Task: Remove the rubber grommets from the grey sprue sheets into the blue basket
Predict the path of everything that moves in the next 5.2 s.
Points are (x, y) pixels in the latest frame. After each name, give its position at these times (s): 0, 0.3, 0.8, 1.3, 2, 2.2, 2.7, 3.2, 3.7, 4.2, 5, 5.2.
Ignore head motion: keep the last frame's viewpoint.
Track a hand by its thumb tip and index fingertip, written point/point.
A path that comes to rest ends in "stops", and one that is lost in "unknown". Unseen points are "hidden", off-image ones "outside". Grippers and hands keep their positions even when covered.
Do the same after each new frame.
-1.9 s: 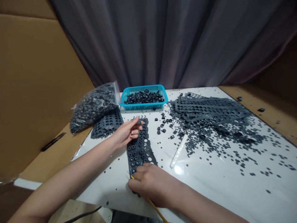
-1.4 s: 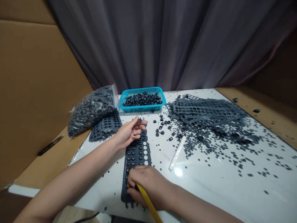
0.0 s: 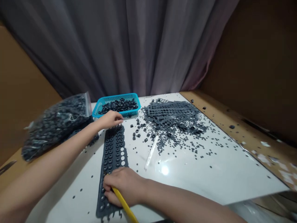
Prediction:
grey rubber sprue sheet with grommets: (114, 161) (114, 161) (115, 167) (115, 169) (115, 169) (115, 167) (114, 166) (115, 166) (115, 166) (115, 166) (118, 163) (117, 162)
yellow craft knife: (123, 203) (123, 201) (147, 159) (148, 180) (143, 169) (151, 145) (154, 150) (142, 139) (142, 141) (138, 138) stops
left hand: (125, 124)/(126, 123) (153, 113)/(157, 105) (110, 157)/(113, 152) (160, 133)/(151, 118) (131, 126)/(135, 120) (117, 162)/(118, 159) (116, 172)/(119, 166) (123, 145)/(126, 143) (122, 146)/(125, 143) (124, 145)/(125, 144) (123, 143)/(124, 144) (121, 140)/(123, 142)
right hand: (107, 197)/(109, 192) (107, 198)/(110, 192) (130, 146)/(123, 141) (132, 163)/(122, 148) (128, 154)/(122, 145) (133, 139)/(131, 139) (139, 150)/(139, 151) (130, 139)/(129, 137) (132, 142)/(130, 146) (130, 141)/(131, 145) stops

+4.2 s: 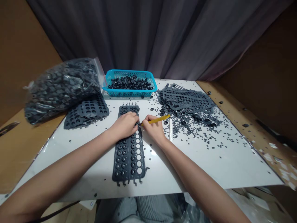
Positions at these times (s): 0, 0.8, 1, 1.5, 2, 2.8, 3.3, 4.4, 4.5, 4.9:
yellow craft knife: (155, 120) (157, 120) (156, 120) (156, 120) (156, 122) (157, 122) (159, 121) (152, 112) stops
left hand: (137, 125)/(137, 124) (136, 122)/(136, 124) (135, 120)/(136, 122) (131, 112)/(131, 111) (124, 106)/(131, 112) (119, 108)/(134, 113) (118, 106)/(130, 110) (136, 121)/(137, 121) (137, 121)/(137, 122) (136, 118)/(137, 118)
right hand: (145, 122)/(147, 126) (146, 122)/(146, 126) (145, 121)/(146, 126) (145, 122)/(145, 126) (145, 122)/(142, 123) (145, 122)/(142, 123) (147, 121)/(144, 121) (144, 116)/(144, 120) stops

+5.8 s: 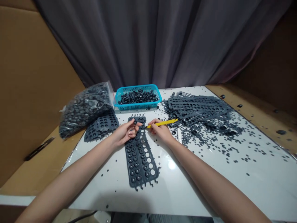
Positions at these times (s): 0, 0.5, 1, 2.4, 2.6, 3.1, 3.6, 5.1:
left hand: (134, 120)/(141, 125) (156, 108)/(156, 118) (147, 90)/(146, 86) (142, 130)/(145, 129) (142, 130)/(145, 129) (143, 128)/(143, 132) (142, 126)/(143, 128) (140, 119)/(147, 126)

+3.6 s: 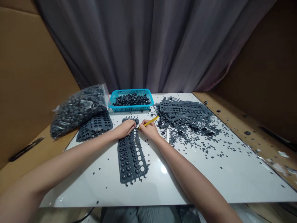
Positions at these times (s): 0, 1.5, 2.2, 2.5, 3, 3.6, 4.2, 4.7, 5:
grey rubber sprue sheet with grommets: (130, 149) (131, 150) (131, 150) (129, 150) (128, 169) (129, 166) stops
yellow craft knife: (148, 123) (150, 123) (152, 124) (154, 124) (150, 127) (148, 128) (146, 130) (147, 131) (150, 130)
left hand: (134, 126)/(135, 128) (133, 120)/(138, 126) (131, 154)/(135, 137) (128, 180)/(133, 180) (129, 148)/(132, 147) (133, 136)/(135, 136) (132, 133)/(133, 134) (125, 124)/(126, 122) (122, 122)/(127, 124)
right hand: (142, 126)/(142, 129) (141, 125)/(141, 129) (145, 120)/(142, 119) (145, 118)/(144, 116) (141, 132)/(140, 134) (140, 133)/(139, 135) (139, 133)/(138, 135) (138, 134)/(138, 135) (139, 132)/(138, 132)

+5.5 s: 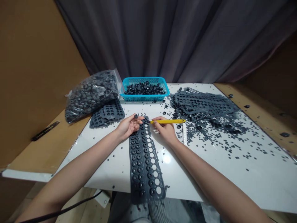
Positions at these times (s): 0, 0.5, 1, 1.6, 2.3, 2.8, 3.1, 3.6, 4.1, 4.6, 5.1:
yellow craft knife: (167, 121) (172, 134) (172, 132) (177, 135) (178, 136) (175, 139) (174, 146) (174, 140) (174, 134) (174, 144) (175, 136)
black rubber grommet: (136, 116) (142, 124) (144, 125) (146, 126) (145, 127) (144, 128) (144, 128) (147, 132) (143, 126) (144, 127) (144, 129)
left hand: (136, 114)/(143, 119) (143, 120)/(144, 129) (144, 122)/(147, 134) (145, 125)/(147, 135) (145, 128)/(145, 138) (144, 129)/(144, 139) (145, 129)/(144, 139) (147, 132)/(144, 143) (145, 129)/(144, 139) stops
right hand: (155, 122)/(153, 121) (150, 131)/(150, 131) (152, 130)/(153, 129) (155, 130)/(156, 129) (156, 130)/(157, 129) (153, 134)/(154, 132) (152, 135)/(151, 133) (154, 129)/(152, 128) (153, 131)/(154, 130) (151, 134)/(151, 133) (154, 128)/(155, 128)

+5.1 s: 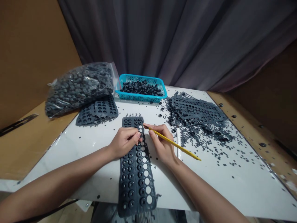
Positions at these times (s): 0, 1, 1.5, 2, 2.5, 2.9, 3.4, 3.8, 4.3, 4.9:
yellow craft knife: (173, 143) (173, 151) (176, 144) (175, 136) (154, 150) (148, 152) stops
white craft knife: (179, 141) (179, 141) (179, 141) (179, 141) (179, 141) (180, 148) (196, 118) (170, 128) (168, 131) (180, 150)
black rubber grommet: (140, 132) (139, 131) (140, 131) (137, 133) (137, 133) (140, 135) (138, 134) (130, 126) (142, 138) (143, 139)
left hand: (141, 133)/(139, 144) (140, 134)/(140, 142) (140, 131)/(146, 135) (136, 127)/(137, 143) (136, 129)/(134, 141) (144, 145)/(136, 142) (143, 138)/(138, 145) (134, 128)/(132, 138) (142, 140)/(144, 149) (144, 141)/(142, 151)
right hand: (150, 132)/(152, 132) (149, 137)/(150, 136) (153, 132)/(153, 130) (152, 132)/(154, 132) (144, 134)/(143, 134) (183, 133)/(177, 137) (180, 126)/(182, 129) (153, 128)/(153, 126) (155, 135)/(151, 134) (152, 143)/(149, 139)

